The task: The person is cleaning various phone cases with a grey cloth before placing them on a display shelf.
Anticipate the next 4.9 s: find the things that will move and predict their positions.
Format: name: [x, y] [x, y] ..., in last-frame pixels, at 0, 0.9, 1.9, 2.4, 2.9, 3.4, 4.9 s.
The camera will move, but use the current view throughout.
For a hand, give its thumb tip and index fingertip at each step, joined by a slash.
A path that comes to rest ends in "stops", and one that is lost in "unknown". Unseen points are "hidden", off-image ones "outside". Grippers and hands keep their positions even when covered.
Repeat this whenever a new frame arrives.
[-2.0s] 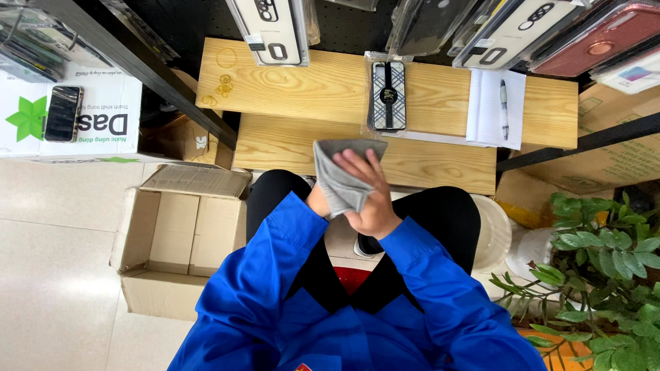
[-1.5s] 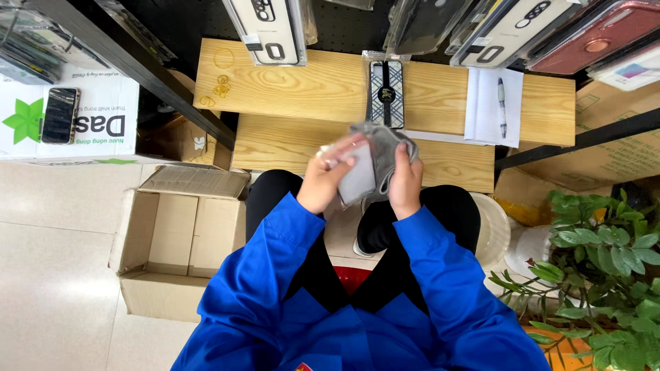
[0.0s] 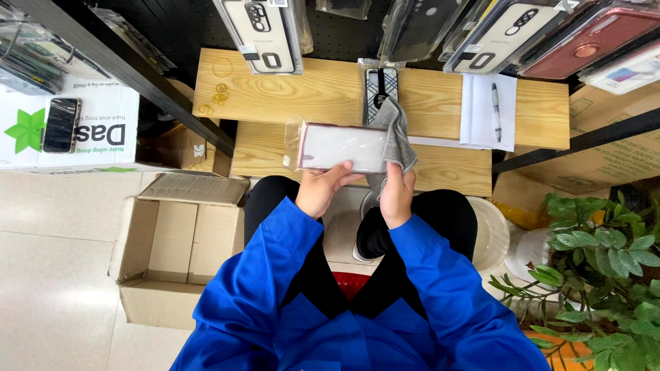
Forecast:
grey cloth: [394, 139] [397, 149] [366, 156] [397, 150] [330, 178] [381, 142] [361, 163]
pink phone case with ring in plastic sleeve: [340, 148] [333, 143] [317, 137] [336, 143] [322, 143] [364, 193] hidden
left hand: [352, 162]/[345, 143] [341, 157]/[333, 138] [327, 149]/[318, 135] [341, 158]/[333, 137] [291, 143]/[328, 137] [378, 184]/[374, 155] [366, 179]/[370, 166]
right hand: [392, 154]/[389, 141] [397, 152]/[390, 134] [361, 174]/[368, 143] [392, 148]/[389, 139] [319, 208]/[311, 191] [380, 155]/[377, 132] [343, 181]/[340, 161]

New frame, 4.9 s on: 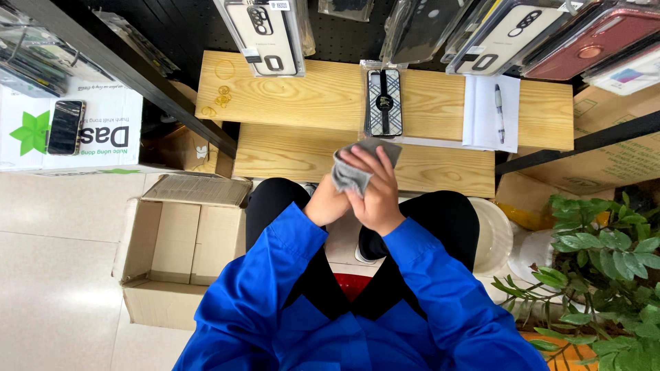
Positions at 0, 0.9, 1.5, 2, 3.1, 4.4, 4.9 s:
grey cloth: [361, 165] [375, 161] [370, 168] [324, 196] [401, 136] [370, 161] [376, 166]
pink phone case with ring in plastic sleeve: hidden [354, 178] [334, 178] [320, 152] [350, 185] [355, 196] [320, 156]
left hand: [366, 182]/[370, 168] [366, 181]/[371, 167] [333, 148]/[345, 149] [293, 137]/[322, 128] [349, 172]/[351, 148] [365, 179]/[373, 169] [281, 130]/[295, 123]
right hand: [343, 183]/[340, 164] [380, 156]/[368, 157] [391, 151]/[367, 142] [310, 231]/[299, 204] [395, 153]/[388, 148] [371, 161]/[362, 151] [394, 151]/[386, 152]

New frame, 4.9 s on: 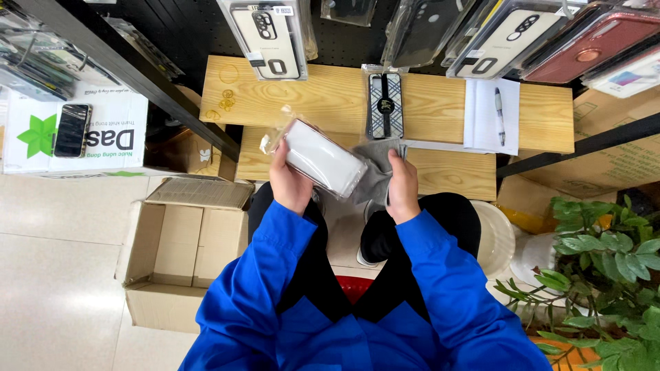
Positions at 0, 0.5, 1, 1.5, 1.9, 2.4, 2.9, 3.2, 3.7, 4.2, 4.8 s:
grey cloth: [377, 168] [375, 167] [371, 172] [397, 145] [358, 177] [329, 190] [358, 158] [389, 136] [363, 173] [380, 145] [370, 173]
pink phone case with ring in plastic sleeve: [322, 158] [323, 136] [322, 140] [343, 151] [300, 131] [317, 143] [348, 186] [371, 192] [304, 144] [359, 177] [311, 153]
left hand: [283, 131]/[297, 125] [332, 152]/[325, 135] [336, 157]/[327, 138] [356, 170]/[350, 149] [303, 141]/[305, 131] [279, 140]/[329, 125] [343, 154]/[373, 154] [371, 176]/[385, 180] [297, 140]/[304, 135] [361, 181]/[362, 155] [292, 144]/[321, 124]
right hand: [395, 153]/[387, 153] [386, 151]/[381, 147] [375, 164]/[363, 160] [395, 157]/[385, 152] [367, 171]/[357, 168] [312, 217]/[302, 194] [349, 176]/[347, 146] [396, 144]/[389, 135] [362, 194]/[357, 195] [381, 157]/[370, 151] [360, 204]/[363, 174]

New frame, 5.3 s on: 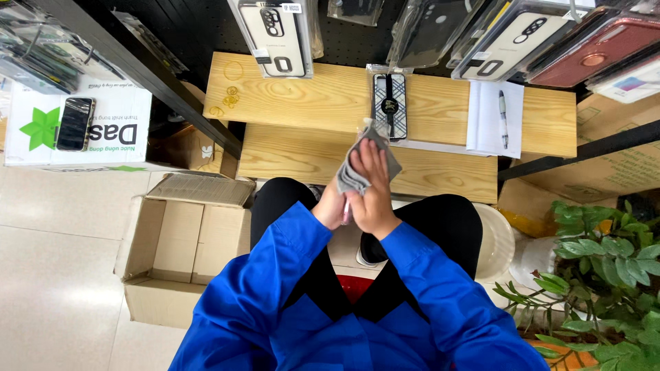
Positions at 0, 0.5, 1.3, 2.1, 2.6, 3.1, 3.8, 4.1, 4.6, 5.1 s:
grey cloth: [366, 162] [395, 154] [383, 159] [406, 154] [341, 183] [385, 153] [372, 170] [370, 172] [403, 159] [399, 164]
pink phone case with ring in plastic sleeve: [349, 201] [356, 173] [324, 137] [360, 172] [347, 145] [360, 199] [353, 192] [351, 190] [347, 186] [333, 200]
left hand: [355, 157]/[377, 154] [350, 160]/[356, 144] [316, 145]/[301, 124] [364, 173]/[358, 141] [300, 140]/[335, 124] [362, 176]/[370, 148] [366, 189]/[374, 183] [365, 185]/[375, 179] [337, 164]/[339, 151] [317, 161]/[326, 163]
right hand: [347, 185]/[353, 151] [416, 152]/[404, 147] [389, 180]/[382, 173] [421, 153]/[414, 141] [320, 216]/[313, 186] [372, 176]/[374, 144] [366, 180]/[361, 161] [353, 190]/[350, 173] [426, 145]/[415, 141] [427, 146]/[412, 143]

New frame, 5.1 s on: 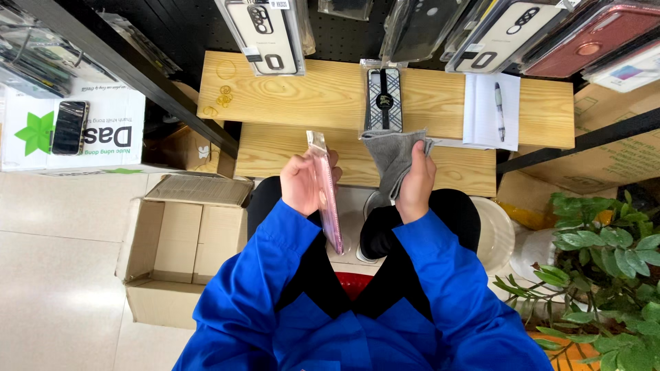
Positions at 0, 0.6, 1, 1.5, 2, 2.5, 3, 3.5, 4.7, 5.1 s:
grey cloth: [393, 160] [426, 150] [420, 152] [417, 152] [419, 152] [446, 130] [431, 104] [437, 106] stops
pink phone case with ring in plastic sleeve: [327, 198] [338, 184] [348, 175] [349, 168] [357, 176] [358, 165] [376, 121] [386, 104] [365, 114] [369, 113]
stack of packaged cases with plaid case on top: [385, 101] [385, 101] [385, 101] [385, 101] [385, 101] [385, 101] [385, 101] [373, 114] [368, 97] [374, 99]
left hand: [309, 160]/[319, 161] [339, 157]/[329, 150] [326, 150]/[325, 152] [322, 149]/[323, 138] [353, 185]/[349, 171] [351, 137]/[347, 133] [367, 91]/[360, 86] [378, 104]/[357, 73] [357, 130]/[337, 99] [374, 120]/[346, 87]
right hand: [419, 140]/[406, 138] [456, 130]/[443, 127] [448, 132]/[435, 131] [446, 134]/[433, 131] [449, 134]/[435, 131] [478, 124]/[460, 121] [446, 110]/[443, 116] [390, 122]/[397, 113] [361, 131]/[370, 117] [363, 116]/[370, 114]

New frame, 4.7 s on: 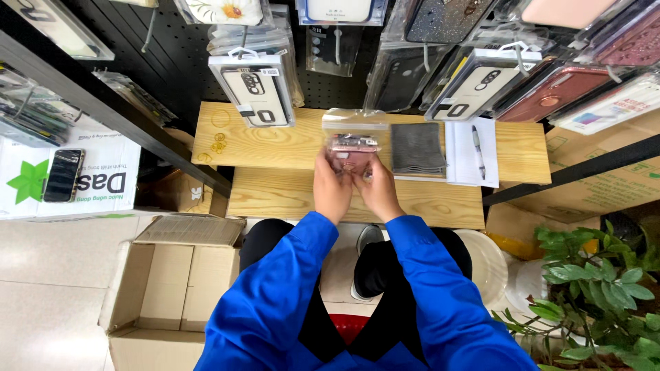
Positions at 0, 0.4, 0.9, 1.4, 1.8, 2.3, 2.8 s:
pink phone case with ring in plastic sleeve: [353, 158] [357, 156] [360, 147] [361, 157] [363, 158] [382, 166] [374, 167]
stack of packaged cases with plaid case on top: [355, 142] [361, 143] [367, 131] [368, 135] [371, 135] [384, 152] [372, 155]
yellow rubber band: [203, 158] [203, 158] [203, 158] [199, 155] [202, 150] [320, 150] [286, 137]
left hand: [346, 173]/[326, 145] [361, 163]/[334, 133] [359, 163]/[334, 130] [205, 163]/[197, 153] [204, 152]/[204, 154] [318, 155]/[321, 153] [296, 135]/[279, 126]
right hand: [350, 174]/[358, 161] [351, 159]/[358, 157] [353, 163]/[367, 152] [360, 168]/[374, 161] [363, 170]/[376, 163] [386, 177]/[387, 153] [378, 178]/[376, 158]

